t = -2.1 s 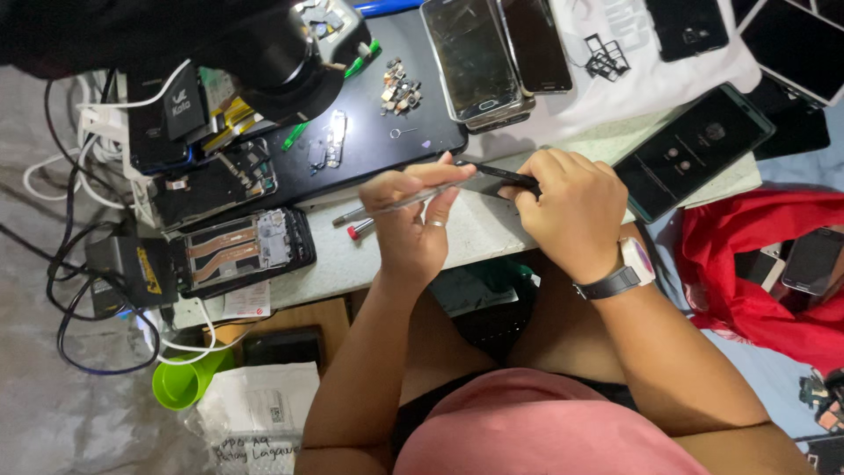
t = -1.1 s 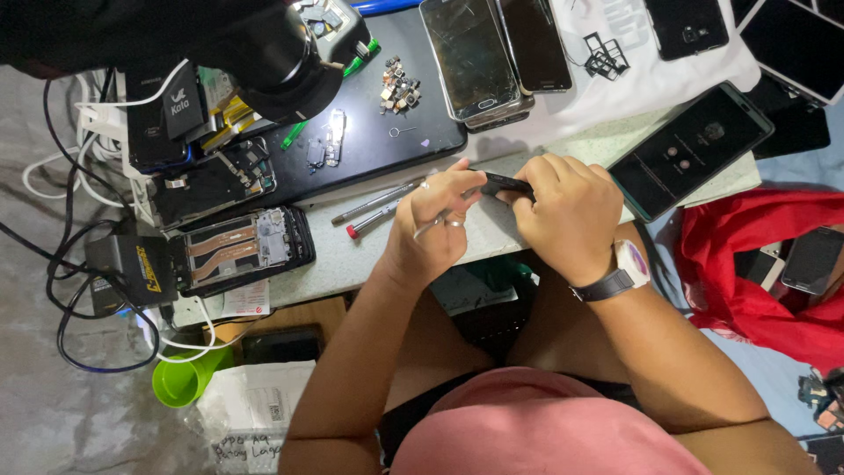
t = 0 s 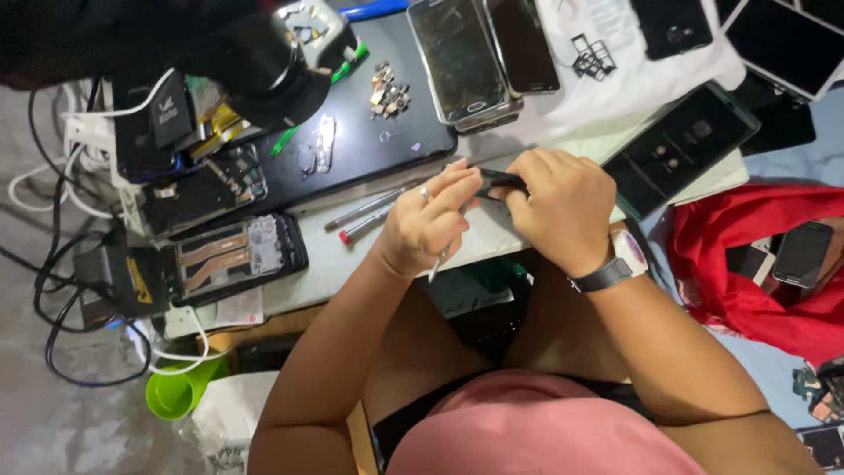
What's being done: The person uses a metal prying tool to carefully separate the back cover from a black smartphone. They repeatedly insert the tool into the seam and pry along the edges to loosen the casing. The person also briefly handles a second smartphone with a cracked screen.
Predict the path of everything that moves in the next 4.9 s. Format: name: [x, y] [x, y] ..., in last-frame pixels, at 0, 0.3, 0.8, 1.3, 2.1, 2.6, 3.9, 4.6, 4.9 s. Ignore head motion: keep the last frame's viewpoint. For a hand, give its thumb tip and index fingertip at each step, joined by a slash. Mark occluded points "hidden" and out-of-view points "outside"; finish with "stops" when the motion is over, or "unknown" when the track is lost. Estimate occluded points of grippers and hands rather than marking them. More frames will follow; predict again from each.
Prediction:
metal prying tool: [444, 248] [457, 171] [472, 124] [434, 231] [450, 257] [448, 234] [453, 256] [459, 160] [455, 185]
left hand: [469, 197]/[452, 218] [458, 193]/[470, 171] [470, 166]/[474, 131] [465, 206]/[457, 208] [479, 213]/[472, 216] [472, 208]/[478, 205] [467, 215]/[474, 215] [463, 189]/[470, 165] [456, 208]/[476, 191]
right hand: [500, 184]/[518, 182] [496, 185]/[518, 186] [500, 193]/[520, 188] [533, 194]/[540, 164] [518, 188]/[546, 177] stops

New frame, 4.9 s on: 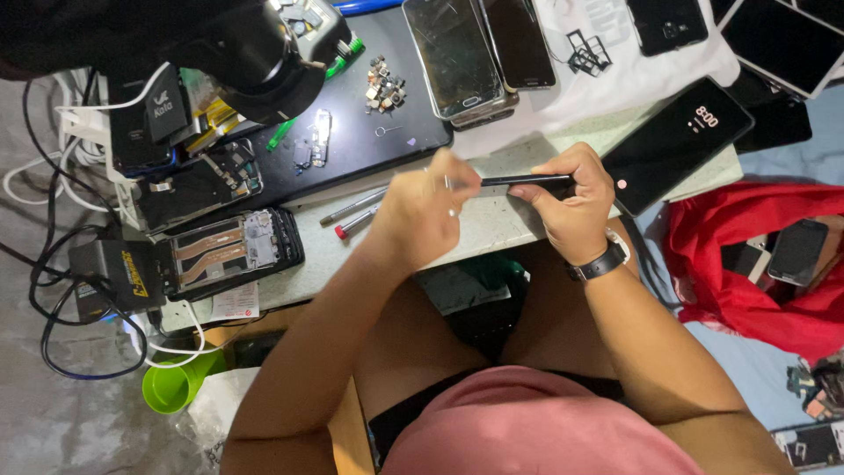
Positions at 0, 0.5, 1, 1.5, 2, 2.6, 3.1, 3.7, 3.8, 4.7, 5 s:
metal prying tool: [450, 183] [465, 259] [452, 233] [446, 178] [440, 169] [471, 274] [468, 264] [453, 254] [456, 255] [418, 216] [423, 193]
left hand: [451, 207]/[471, 190] [482, 208]/[468, 216] [457, 209]/[475, 196] [442, 199]/[472, 192] [443, 187]/[459, 173] [481, 221]/[475, 232] [487, 209]/[478, 218] [479, 220]/[469, 220] [484, 220]/[474, 223] [469, 204]/[452, 198] [471, 197]/[459, 192]

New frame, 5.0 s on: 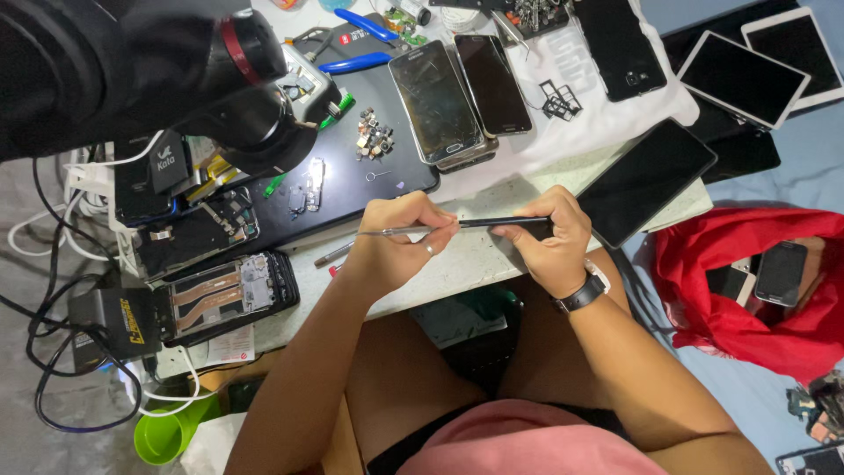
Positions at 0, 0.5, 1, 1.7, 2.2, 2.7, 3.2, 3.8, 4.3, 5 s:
metal prying tool: [409, 231] [433, 233] [431, 231] [423, 219] [436, 204] [449, 211] [438, 238] [434, 240] [444, 171] [424, 235]
left hand: [454, 233]/[443, 229] [461, 225]/[452, 221] [469, 223]/[441, 212] [457, 205]/[431, 205] [460, 213]/[446, 194] [455, 221]/[458, 215] [461, 219]/[453, 217] [456, 223]/[453, 220] [467, 197]/[451, 178] [459, 229]/[445, 228]

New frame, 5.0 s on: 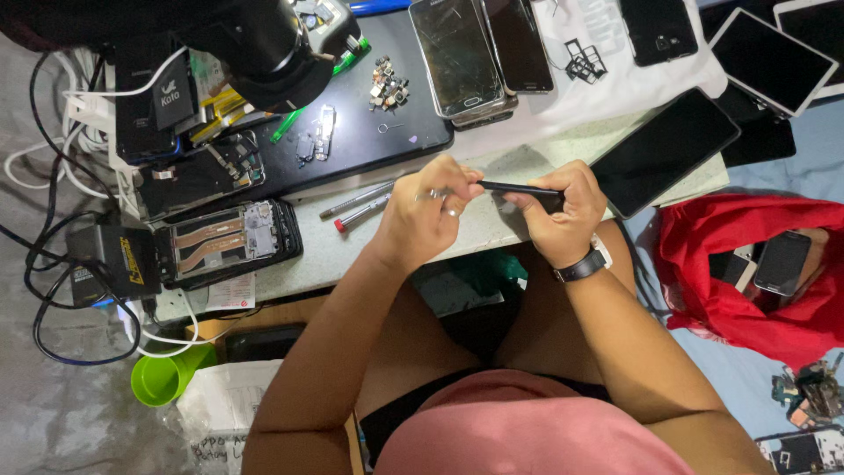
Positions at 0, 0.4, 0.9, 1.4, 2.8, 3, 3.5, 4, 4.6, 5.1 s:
black smartphone with exposed battery: [502, 187] [503, 185] [509, 183] [507, 175] [489, 210] [488, 210] [492, 210] [508, 164] [502, 170] [510, 177]
metal prying tool: [440, 193] [423, 204] [468, 176] [474, 161] [440, 287] [440, 287] [442, 282] [428, 158] [452, 158] [463, 168]
left hand: [477, 190]/[463, 186] [469, 183]/[455, 190] [465, 182]/[473, 179] [473, 177]/[478, 175] [470, 264]/[460, 257] [470, 264]/[458, 257] [476, 253]/[461, 246] [481, 157]/[456, 137] [484, 161]/[462, 156] [491, 171]/[476, 176]
right hand: [507, 190]/[539, 185] [506, 192]/[538, 187] [507, 186]/[540, 182] [507, 182]/[539, 179] [504, 230]/[529, 231] [503, 232]/[529, 233] [505, 226]/[532, 219] [518, 171]/[547, 167] [507, 178]/[541, 169] [513, 188]/[541, 164]

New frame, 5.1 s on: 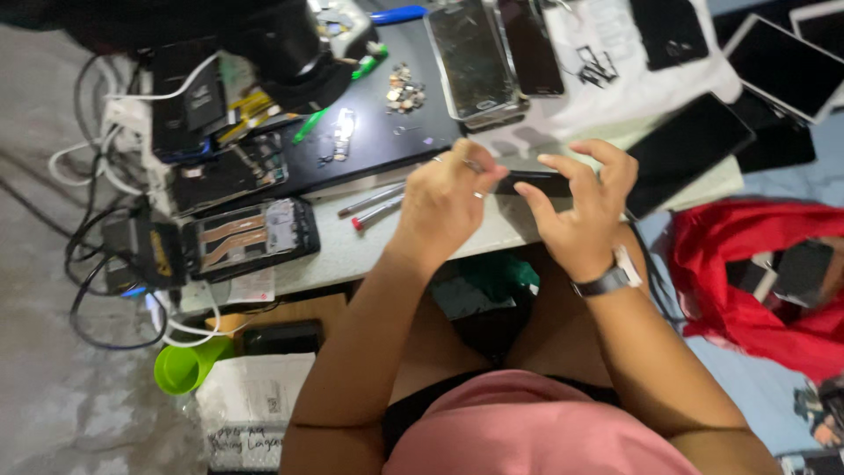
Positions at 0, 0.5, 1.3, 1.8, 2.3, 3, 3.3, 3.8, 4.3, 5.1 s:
black smartphone with exposed battery: [521, 175] [503, 188] [503, 169] [508, 166] [509, 169] [515, 176] stops
metal prying tool: [475, 166] [489, 191] [398, 213] [421, 224] [426, 229] [428, 216] [433, 218] [447, 191] [431, 196] [475, 254]
left hand: [503, 170]/[487, 174] [501, 190]/[496, 186] [439, 199]/[424, 195] [460, 204]/[453, 195] [469, 206]/[456, 196] [471, 197]/[461, 193] [474, 195]/[464, 191] [463, 194]/[467, 187] [467, 189]/[462, 181] [498, 204]/[481, 205]
right hand: [523, 187]/[551, 163] [499, 191]/[499, 178] [499, 182]/[497, 163] [499, 180]/[500, 156] [497, 183]/[501, 161] [501, 184]/[507, 171] stops

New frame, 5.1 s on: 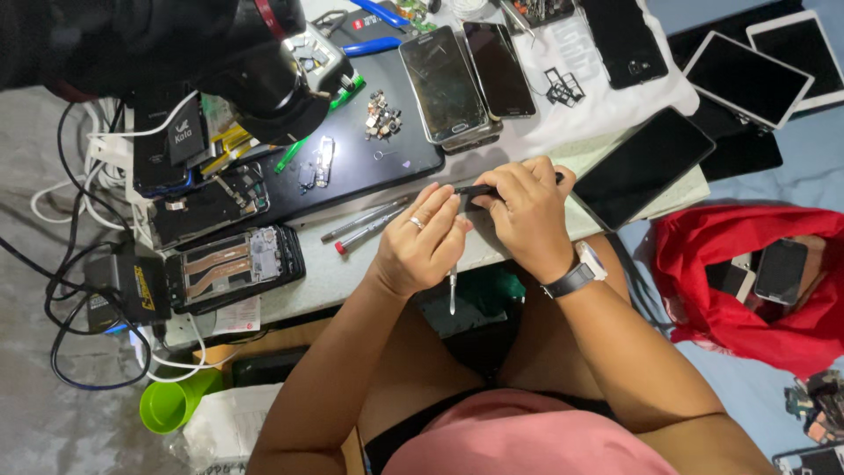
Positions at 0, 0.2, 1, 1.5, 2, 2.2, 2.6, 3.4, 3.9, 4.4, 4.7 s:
black smartphone with exposed battery: [489, 189] [490, 188] [490, 186] [491, 192] [489, 193] [487, 190] [478, 202] [480, 205] stops
metal prying tool: [454, 267] [460, 234] [442, 197] [442, 180] [474, 218] [452, 171] [472, 209] [500, 216] [503, 209] stops
left hand: [473, 218]/[457, 220] [467, 208]/[460, 209] [456, 197]/[461, 175] [461, 193]/[453, 190] [463, 206]/[471, 201] [463, 190]/[451, 185] [469, 219]/[468, 200] [378, 238]/[374, 230] [383, 235]/[378, 222] [371, 217]/[371, 216] [377, 222]/[374, 221]
right hand: [478, 200]/[480, 188] [481, 198]/[483, 183] [477, 198]/[479, 184] [476, 199]/[481, 188] [485, 200]/[479, 187] [478, 200]/[478, 186] [450, 236]/[455, 183] [453, 204]/[461, 204] stops

